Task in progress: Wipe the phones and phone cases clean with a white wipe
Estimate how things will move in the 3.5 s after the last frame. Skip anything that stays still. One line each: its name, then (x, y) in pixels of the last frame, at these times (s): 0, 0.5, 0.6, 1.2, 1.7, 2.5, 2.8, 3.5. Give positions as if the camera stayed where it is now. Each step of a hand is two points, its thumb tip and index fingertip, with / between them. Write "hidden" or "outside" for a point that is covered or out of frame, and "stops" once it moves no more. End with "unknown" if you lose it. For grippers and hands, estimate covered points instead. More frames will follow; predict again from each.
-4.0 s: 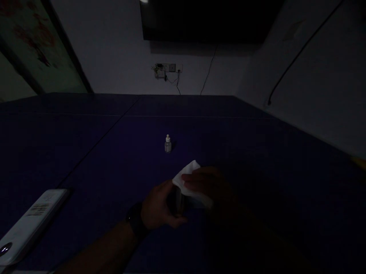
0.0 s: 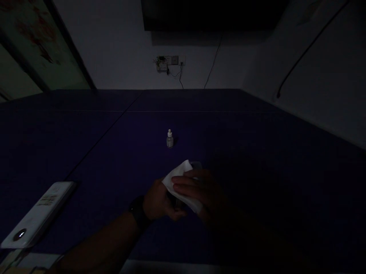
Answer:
white wipe: (182, 183) (183, 169) (182, 171) (208, 157) (208, 154) (209, 153) (211, 151) (222, 146)
clear phone case with gold rim: (178, 201) (181, 191) (180, 194) (175, 177) (167, 179) (157, 181) (156, 173) (156, 173)
blue smartphone with black screen: (197, 167) (197, 167) (197, 167) (197, 167) (197, 167) (197, 167) (219, 189) (211, 178)
left hand: (188, 219)/(185, 184) (189, 220)/(186, 180) (189, 221)/(186, 179) (185, 185)/(175, 175) unknown
right hand: (191, 198)/(173, 183) (194, 188)/(179, 171) (193, 191)/(178, 175) (214, 158)/(202, 155) (212, 154)/(203, 155) (213, 153)/(203, 154) (215, 152)/(209, 156) (229, 145)/(219, 145)

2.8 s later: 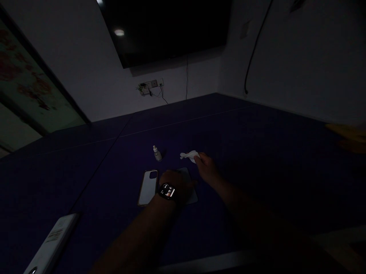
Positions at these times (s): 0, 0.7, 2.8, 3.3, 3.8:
white wipe: (190, 156) (200, 150) (173, 179) (176, 169) (177, 176)
blue smartphone with black screen: (188, 186) (175, 179) hidden (178, 192) (178, 194)
left hand: (198, 181)/(180, 184) (168, 168)/(182, 175) unknown
right hand: (194, 156)/(191, 161) (204, 147)/(198, 149) (180, 187)/(167, 182) (184, 175)/(175, 169) (187, 182)/(172, 178)

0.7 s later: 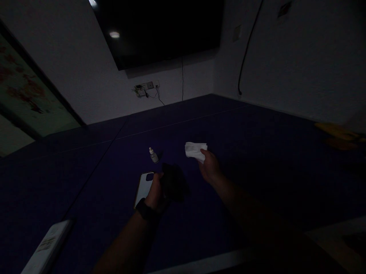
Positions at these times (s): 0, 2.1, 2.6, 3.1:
white wipe: (196, 151) (169, 181) (172, 171) (173, 178)
blue smartphone with black screen: (172, 181) hidden (175, 194) (175, 196)
right hand: (199, 148)/(194, 150) (177, 189)/(164, 184) (181, 176)/(171, 171) (184, 183)/(169, 180)

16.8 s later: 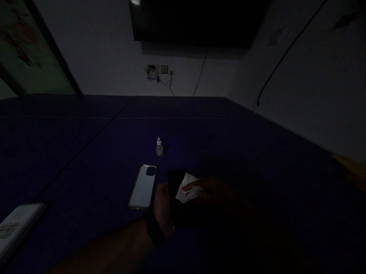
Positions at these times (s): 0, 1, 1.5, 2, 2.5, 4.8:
white wipe: (188, 188) (193, 175) (187, 189) (184, 184) (185, 194) (179, 185)
blue smartphone with black screen: (181, 199) (178, 190) (174, 186) (175, 187) (175, 187) (176, 191)
left hand: (175, 180)/(187, 182) (168, 174)/(183, 173) (169, 173)/(183, 174) (169, 174)/(183, 174) (170, 173)/(184, 173) (168, 175)/(176, 180)
right hand: (193, 192)/(180, 190) (199, 179)/(188, 182) (192, 194)/(180, 191) (191, 194)/(179, 189) (193, 196)/(180, 195) (187, 201)/(173, 193)

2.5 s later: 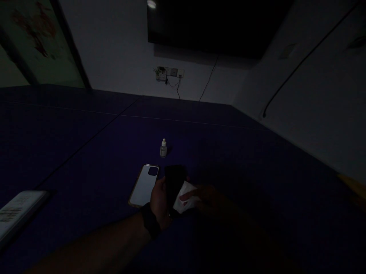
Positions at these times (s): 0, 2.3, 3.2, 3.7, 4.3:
white wipe: (185, 197) (181, 187) (177, 206) (185, 204) (178, 200)
left hand: (172, 175)/(187, 176) (170, 176)/(178, 182) (170, 173)/(188, 177) (168, 173)/(186, 176) (172, 174)/(182, 180)
right hand: (193, 200)/(181, 197) (187, 204)/(173, 195) (189, 218)/(173, 214) (191, 218)/(178, 214) (189, 212)/(172, 205)

